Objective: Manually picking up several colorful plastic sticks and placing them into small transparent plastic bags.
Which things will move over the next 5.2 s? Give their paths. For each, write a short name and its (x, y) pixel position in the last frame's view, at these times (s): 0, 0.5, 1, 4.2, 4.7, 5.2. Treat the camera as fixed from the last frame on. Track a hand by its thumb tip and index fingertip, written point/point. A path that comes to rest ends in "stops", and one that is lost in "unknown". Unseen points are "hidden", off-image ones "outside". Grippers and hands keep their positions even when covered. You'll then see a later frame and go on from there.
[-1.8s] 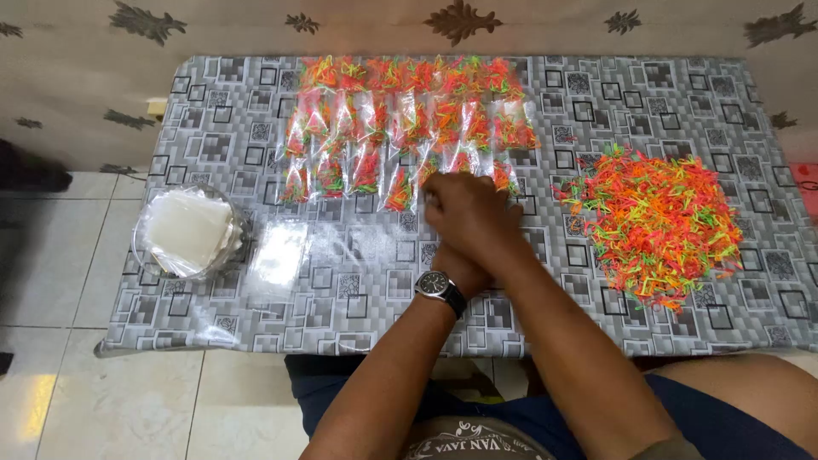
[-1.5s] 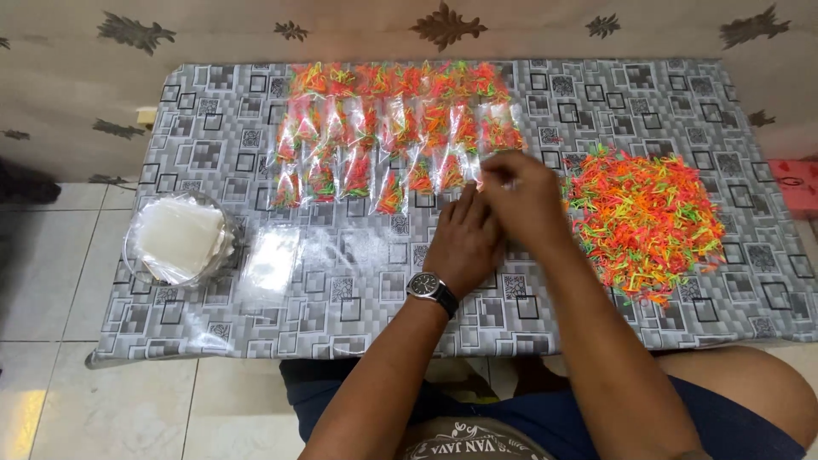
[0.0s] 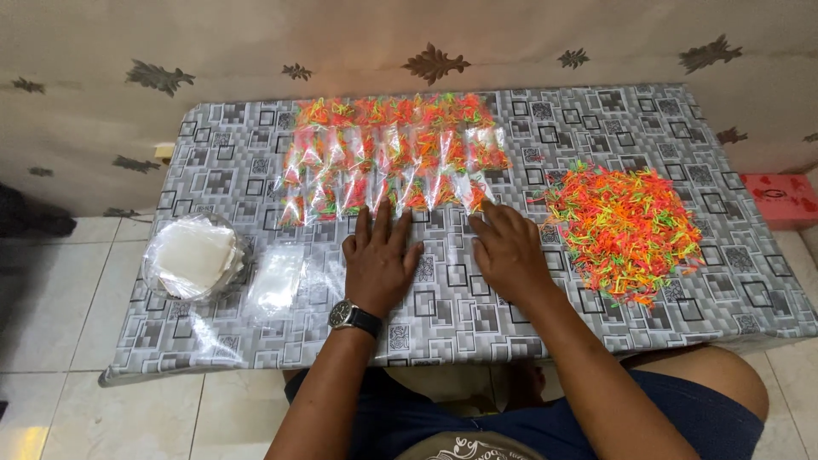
left hand: (421, 244)/(406, 214) (423, 261)/(411, 226) (261, 388)/(271, 373) (537, 405)/(560, 347) (588, 412)/(599, 383) (426, 249)/(422, 225)

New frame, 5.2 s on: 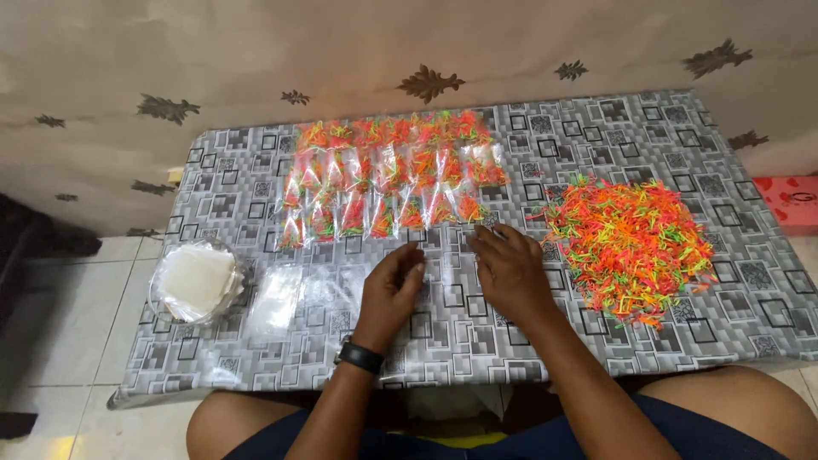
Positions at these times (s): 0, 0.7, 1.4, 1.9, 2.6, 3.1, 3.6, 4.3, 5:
small clear plastic bag: (275, 300) (275, 300) (275, 300) (276, 293) (236, 297) (457, 244) stops
left hand: (423, 273)/(420, 249) (454, 282)/(425, 239) (291, 313)/(277, 295) (279, 307)/(265, 297) (253, 297)/(234, 277) (468, 241)/(459, 211) (457, 242)/(457, 227) (451, 239)/(454, 228) (447, 239)/(452, 231)
right hand: (480, 259)/(467, 246) (472, 272)/(451, 252) (464, 274)/(459, 253) (464, 274)/(458, 254) (458, 271)/(453, 257) (467, 257)/(463, 249) (472, 237)/(470, 239) (472, 239)/(479, 224) (471, 247)/(476, 245)

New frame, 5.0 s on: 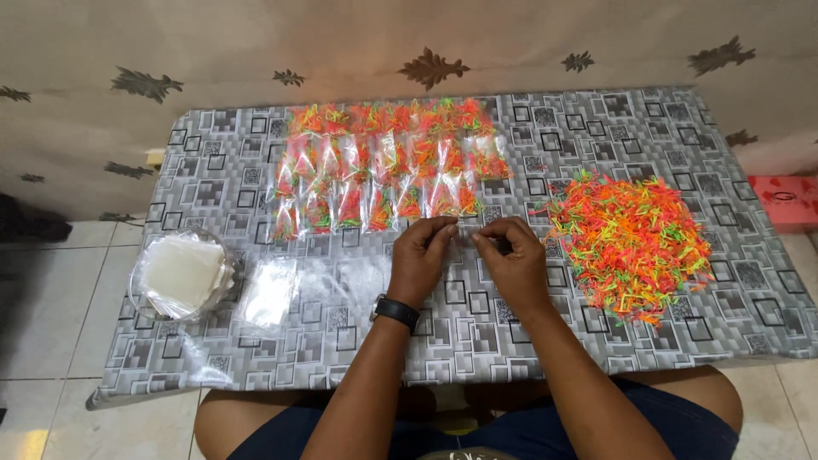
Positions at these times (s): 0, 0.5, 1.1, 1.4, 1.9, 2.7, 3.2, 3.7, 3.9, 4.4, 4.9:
small clear plastic bag: (465, 238) (465, 241) (470, 242) (471, 239) (460, 242) (449, 233) (450, 234) (449, 234) (450, 235) (434, 244) (430, 243)
pinch of colorful plastic sticks: hidden hidden hidden hidden hidden hidden hidden (493, 216) (471, 222) (446, 229) (436, 223)
left hand: (452, 232)/(457, 223) (473, 249)/(463, 220) (472, 266)/(472, 218) (472, 262)/(470, 218) (467, 258)/(463, 218) (459, 247)/(441, 213) (462, 250)/(442, 214) (463, 249)/(441, 213) (460, 250)/(439, 213) (447, 259)/(428, 222) (444, 258)/(422, 222)
right hand: (476, 239)/(481, 238) (487, 242)/(490, 233) (467, 250)/(456, 251) (474, 248)/(460, 239) (461, 247)/(451, 243) (530, 217)/(531, 201) (578, 222)/(577, 214) (499, 217)/(502, 207) (480, 225)/(476, 215) (459, 232)/(448, 222) (449, 226)/(432, 212)

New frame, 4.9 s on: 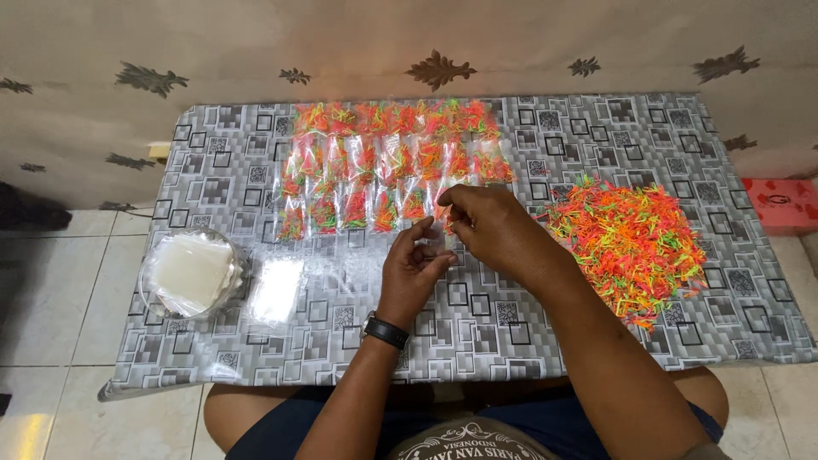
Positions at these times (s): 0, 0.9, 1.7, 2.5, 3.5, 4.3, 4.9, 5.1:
small clear plastic bag: (438, 240) (442, 243) (440, 251) (450, 226) (447, 221) (444, 220) (436, 213) (435, 211)
pinch of colorful plastic sticks: (447, 222) (441, 246) (436, 257) hidden hidden hidden hidden hidden
pinch of colorful plastic sticks: hidden hidden hidden (465, 210) (460, 207) (445, 224) hidden hidden
left hand: (452, 256)/(430, 219) (456, 259)/(432, 221) (450, 268)/(427, 230) (459, 245)/(440, 206) (458, 244)/(438, 207) (453, 242)/(432, 205) (442, 234)/(418, 201) (440, 231)/(415, 200)
right hand: (460, 225)/(444, 211) (469, 227)/(457, 215) (591, 239)/(586, 231) (474, 213)/(473, 199) (473, 210)/(464, 204) (476, 198)/(465, 192) (484, 244)/(477, 239) (469, 246)/(463, 235)

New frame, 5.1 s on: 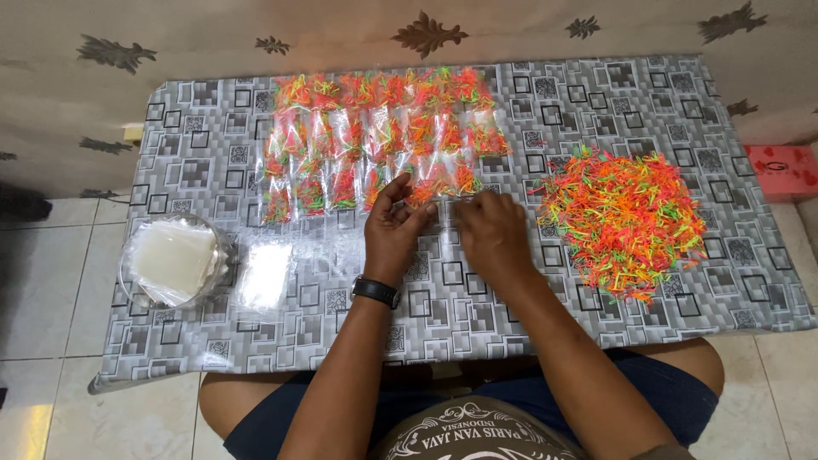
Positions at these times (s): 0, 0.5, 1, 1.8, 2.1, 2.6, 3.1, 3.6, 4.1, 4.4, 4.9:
small clear plastic bag: (426, 187) (428, 188) (433, 190) (432, 194) (432, 194) (432, 193) (432, 194) (433, 193) (435, 192) (438, 195) (439, 197)
few green and orange plastic sticks: (467, 216) (467, 216) (467, 216) (471, 220) (471, 220) (482, 224) (485, 227) (479, 228) (473, 231) (479, 218) (460, 172)
left hand: (431, 208)/(405, 175) (435, 209)/(409, 177) (440, 213)/(417, 178) (440, 215)/(419, 180) (440, 215)/(419, 182) (441, 214)/(420, 181) (441, 214)/(419, 181) (442, 213)/(420, 179) (444, 215)/(422, 181) (449, 218)/(427, 183) (450, 220)/(428, 182)
right hand: (462, 222)/(456, 211) (478, 224)/(478, 207) (479, 235)/(487, 213) (479, 218)/(475, 218) (472, 236)/(469, 212) (490, 221)/(488, 220) (498, 245)/(491, 226) (472, 238)/(464, 213) (480, 231)/(477, 230) (486, 217)/(482, 215) (465, 175)/(464, 172)

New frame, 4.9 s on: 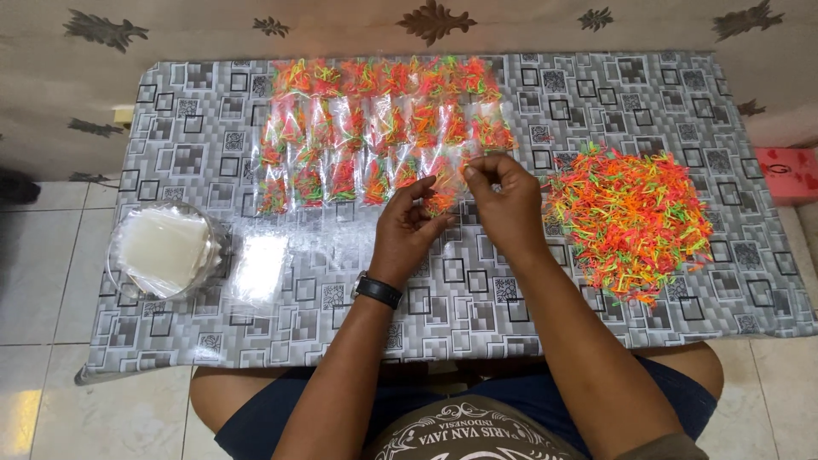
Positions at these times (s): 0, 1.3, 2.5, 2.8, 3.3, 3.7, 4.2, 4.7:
small clear plastic bag: (442, 194) (449, 196) (483, 184) (512, 182) (499, 176) (500, 168) stops
left hand: (452, 218)/(431, 178) (447, 214)/(438, 189) (445, 212)/(440, 194) (441, 211)/(441, 195) (440, 212)/(441, 196) (439, 210)/(440, 196) (438, 209)/(440, 195) (432, 244)/(429, 230)
right hand: (470, 172)/(469, 169) (477, 207)/(472, 183) (508, 199)/(509, 195) (537, 192)/(538, 185) (500, 201)/(508, 185) (489, 205)/(484, 186) (500, 203)/(496, 188) (497, 200)/(496, 186)

